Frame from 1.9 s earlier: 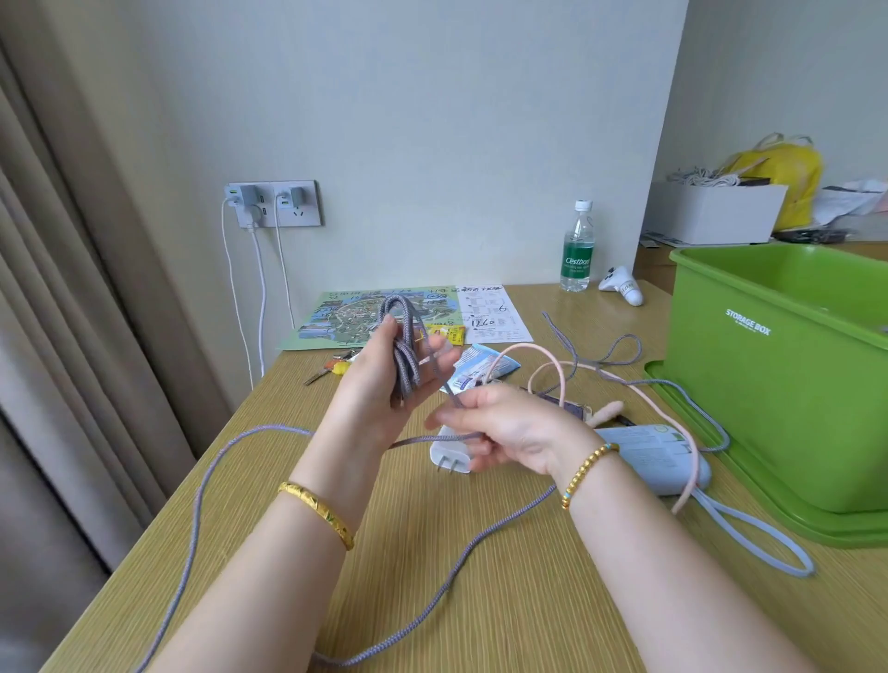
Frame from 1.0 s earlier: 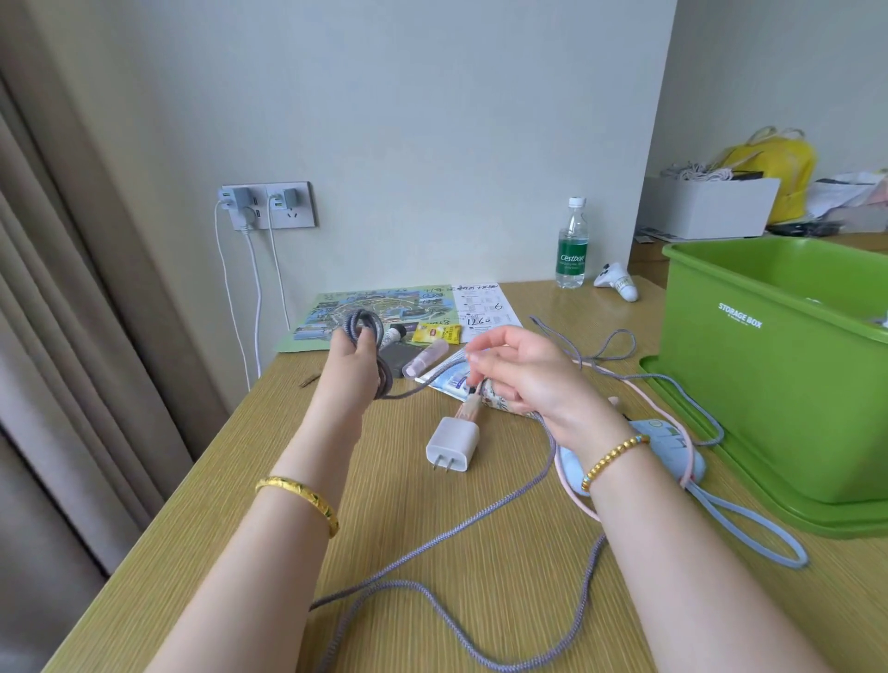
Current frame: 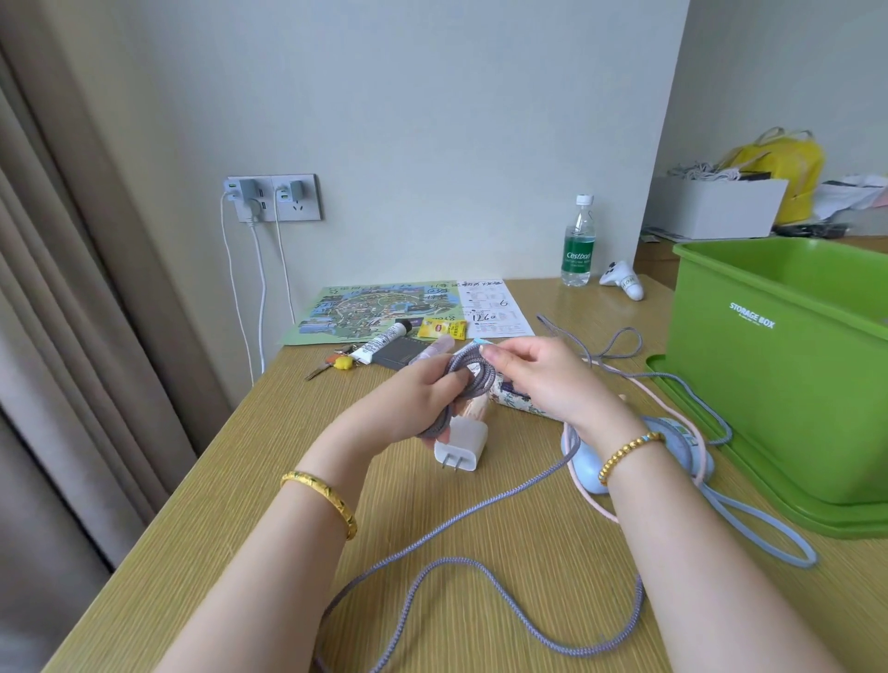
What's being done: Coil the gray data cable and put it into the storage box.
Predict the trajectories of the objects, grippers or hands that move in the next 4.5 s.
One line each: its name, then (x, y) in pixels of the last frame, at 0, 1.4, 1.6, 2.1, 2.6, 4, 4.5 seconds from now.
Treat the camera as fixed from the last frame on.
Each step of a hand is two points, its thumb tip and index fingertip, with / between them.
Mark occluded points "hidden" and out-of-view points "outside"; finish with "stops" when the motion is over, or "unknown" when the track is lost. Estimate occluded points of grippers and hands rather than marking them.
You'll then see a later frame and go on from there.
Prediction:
gray braided data cable: (465, 377) (412, 344) (386, 334) (409, 359) (468, 382) (412, 352) (393, 343)
left hand: (470, 368)/(463, 393) (393, 310)/(418, 323) (372, 306)/(392, 318) (405, 336)/(411, 359) (465, 400)/(474, 400) (388, 319)/(422, 332) (367, 307)/(388, 328)
right hand: (478, 347)/(481, 371) (427, 417)/(435, 436) (433, 429)/(430, 432) (460, 357)/(471, 389) (480, 340)/(461, 356) (442, 407)/(439, 429) (453, 438)/(436, 442)

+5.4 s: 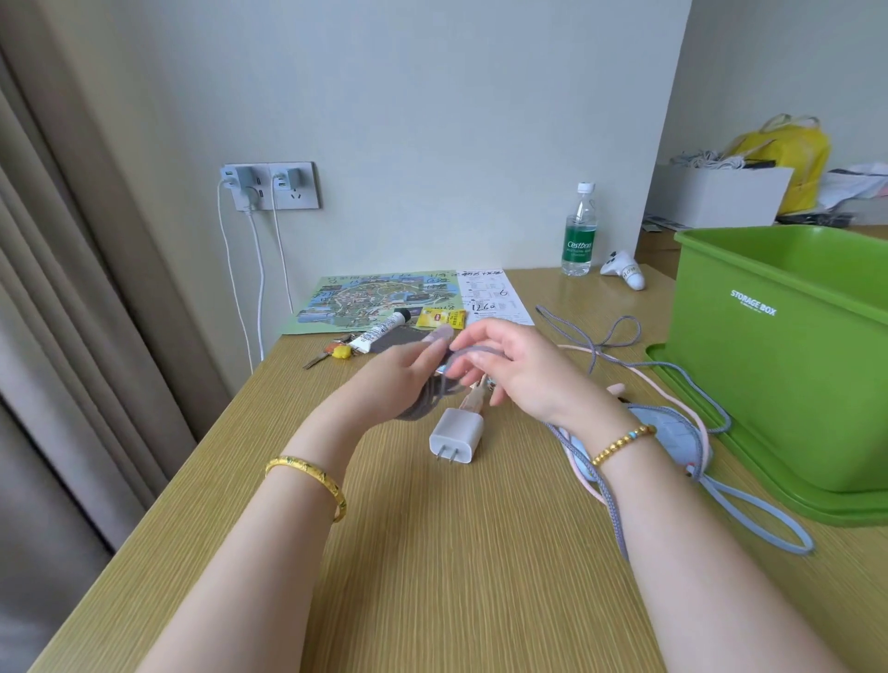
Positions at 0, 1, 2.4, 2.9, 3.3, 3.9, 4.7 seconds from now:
gray braided data cable: (433, 386) (462, 368) (355, 328) (375, 331) (462, 359) (471, 357) (465, 354)
left hand: (444, 342)/(454, 367) (458, 354)/(458, 371) (322, 296)/(348, 300) (353, 295)/(373, 313) (475, 345)/(471, 364) (470, 348)/(479, 365) (461, 331)/(464, 363)
right hand: (471, 352)/(451, 353) (527, 318)/(516, 326) (460, 359)/(462, 384) (505, 306)/(478, 312) (511, 303)/(477, 298) (478, 332)/(492, 284) (525, 293)/(517, 310)

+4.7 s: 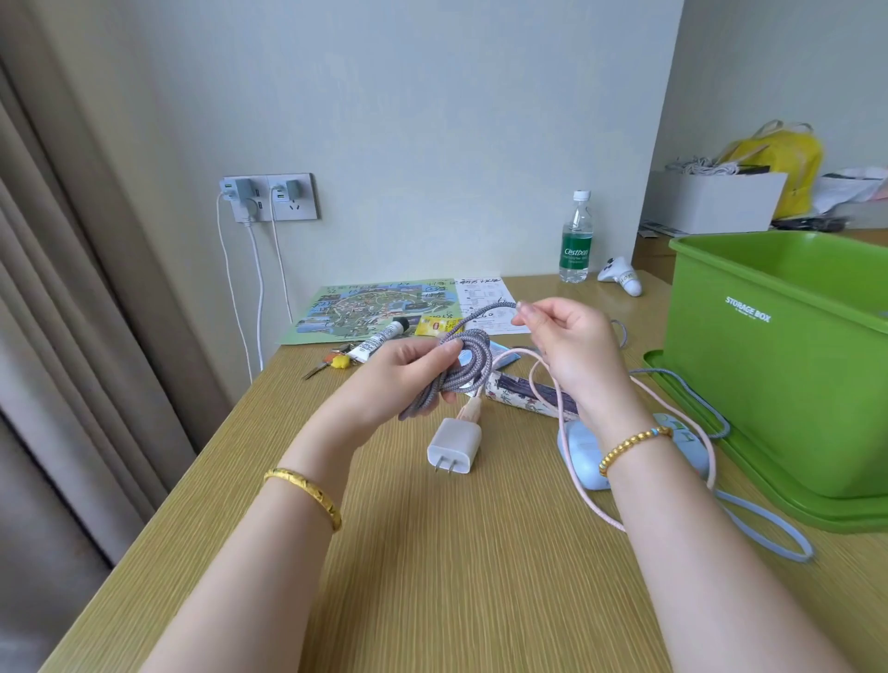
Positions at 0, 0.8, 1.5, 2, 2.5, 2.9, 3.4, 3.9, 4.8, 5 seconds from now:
gray braided data cable: (462, 364) (394, 329) (370, 329) (451, 362) (482, 370) (421, 337) (387, 329) (378, 331) (450, 356) (480, 376)
left hand: (458, 341)/(461, 372) (371, 305)/(415, 311) (349, 306)/(365, 318) (469, 353)/(465, 353) (490, 378)/(492, 359) (405, 307)/(430, 339) (360, 302)/(406, 303) (346, 302)/(381, 315) (445, 333)/(434, 363) (481, 350)/(479, 369)
right hand: (521, 302)/(513, 320) (449, 393)/(449, 420) (522, 333)/(507, 331) (509, 312)/(504, 303) (520, 299)/(508, 329) (516, 302)/(510, 319) (450, 376)/(455, 404) (447, 408)/(468, 425) (526, 305)/(520, 275) (533, 303)/(529, 279)

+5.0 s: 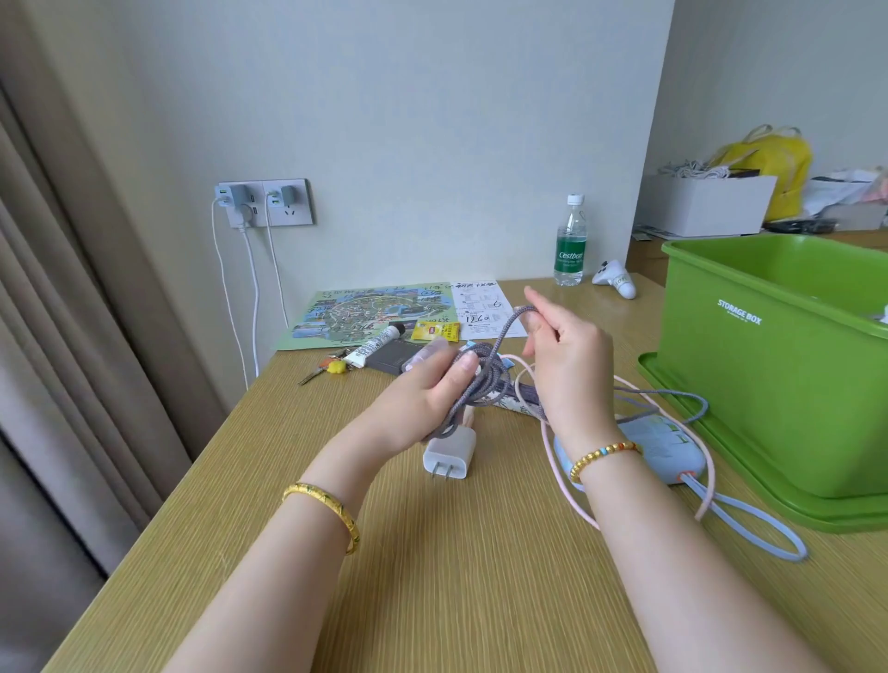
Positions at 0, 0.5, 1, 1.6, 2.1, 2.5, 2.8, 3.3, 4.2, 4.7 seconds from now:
gray braided data cable: (476, 380) (475, 387) (395, 334) (413, 334) (392, 328) (368, 326) (402, 330) (469, 368) (473, 363) (440, 350)
left hand: (477, 355)/(475, 374) (475, 368)/(462, 407) (370, 305)/(402, 327) (379, 303)/(429, 324) (375, 314)/(398, 318) (353, 308)/(373, 316) (394, 317)/(397, 345) (488, 392)/(469, 369) (483, 365)/(471, 362) (437, 326)/(442, 361)
right hand: (528, 308)/(524, 284) (528, 315)/(522, 298) (481, 332)/(468, 347) (434, 412)/(466, 443) (447, 382)/(486, 408) (508, 323)/(522, 329) (527, 311)/(528, 300) (517, 306)/(513, 288) (478, 344)/(473, 332) (528, 296)/(514, 316)

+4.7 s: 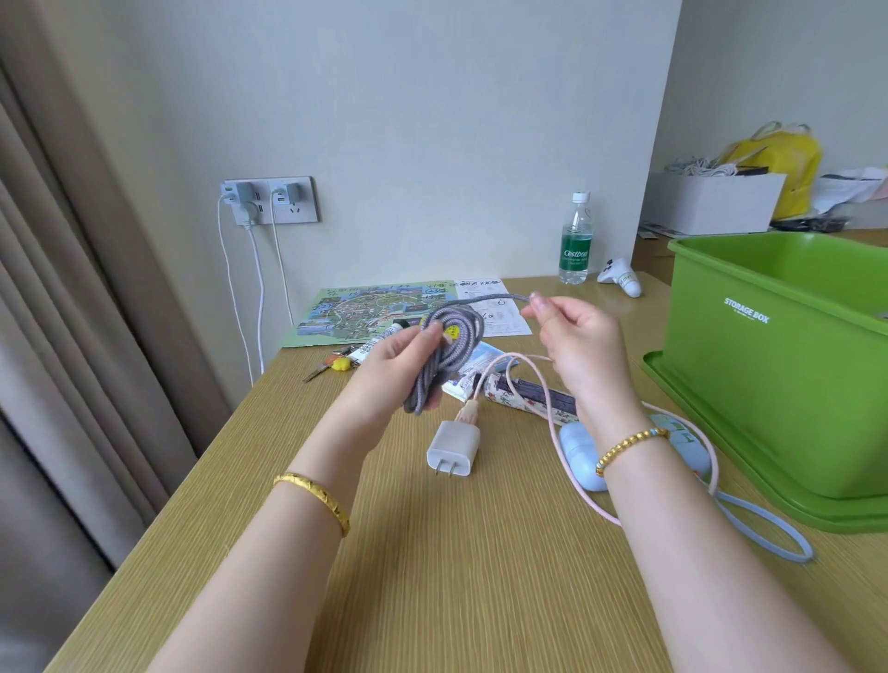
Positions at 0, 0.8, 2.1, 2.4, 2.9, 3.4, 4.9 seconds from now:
gray braided data cable: (444, 347) (368, 330) (448, 333) (417, 344) (415, 335) (446, 347) (462, 353)
left hand: (441, 323)/(446, 358) (336, 310)/(381, 320) (449, 329)/(449, 313) (411, 337)/(416, 342) (405, 324)/(401, 351) (435, 345)/(436, 351) (465, 357)/(468, 366)
right hand: (533, 294)/(519, 314) (454, 392)/(471, 415) (492, 342)/(479, 353) (457, 373)/(452, 395) (457, 346)/(449, 344) (456, 351)/(457, 386) (502, 336)/(491, 334)

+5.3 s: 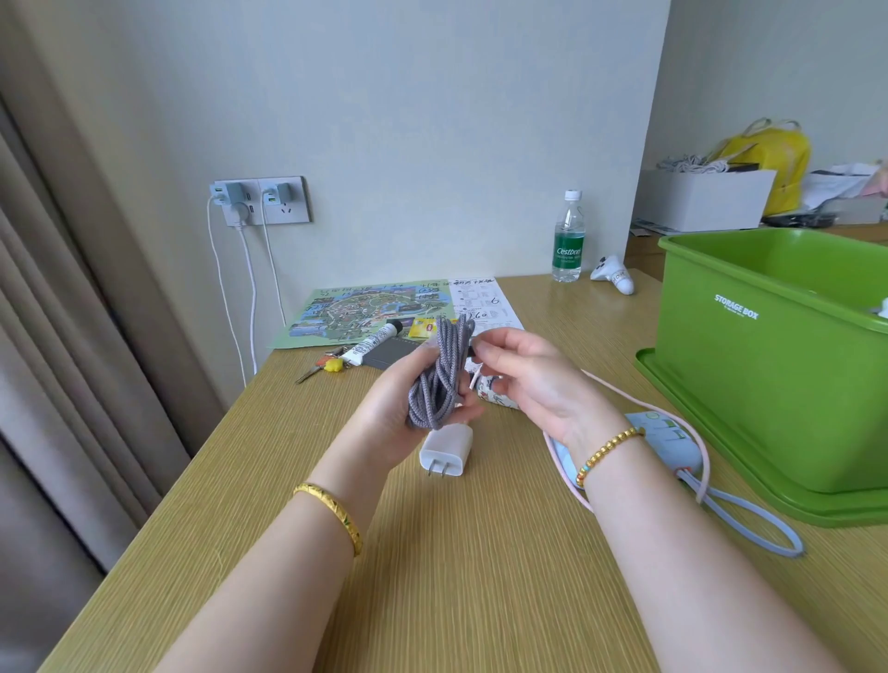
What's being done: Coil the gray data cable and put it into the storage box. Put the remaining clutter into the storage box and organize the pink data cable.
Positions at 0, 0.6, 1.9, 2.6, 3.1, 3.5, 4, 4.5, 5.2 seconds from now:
gray braided data cable: (441, 373) (472, 367) (501, 392) (681, 195) (746, 250) (794, 290) stops
blue and white plastic packet: (471, 357) (471, 357) (471, 357) (471, 357) (471, 357) (471, 357) (471, 357) (483, 341) (463, 296)
purple and white patterned tube: (497, 390) (497, 390) (497, 390) (497, 390) (497, 390) (497, 390) (497, 390) (566, 336) (633, 275)
left hand: (453, 347)/(473, 359) (480, 362)/(484, 360) (503, 369)/(503, 371) (595, 275)/(600, 284) (532, 368)/(550, 365) (450, 391)/(459, 367) (446, 390)/(455, 386) (476, 364)/(438, 364) (435, 317)/(423, 314)
right hand: (470, 348)/(467, 345) (476, 341)/(476, 341) (533, 314)/(525, 330) (683, 207)/(716, 188) (777, 210)/(763, 215) (566, 366)/(546, 354) (528, 402)/(543, 398) (584, 375)/(575, 368) (604, 323)/(602, 340)

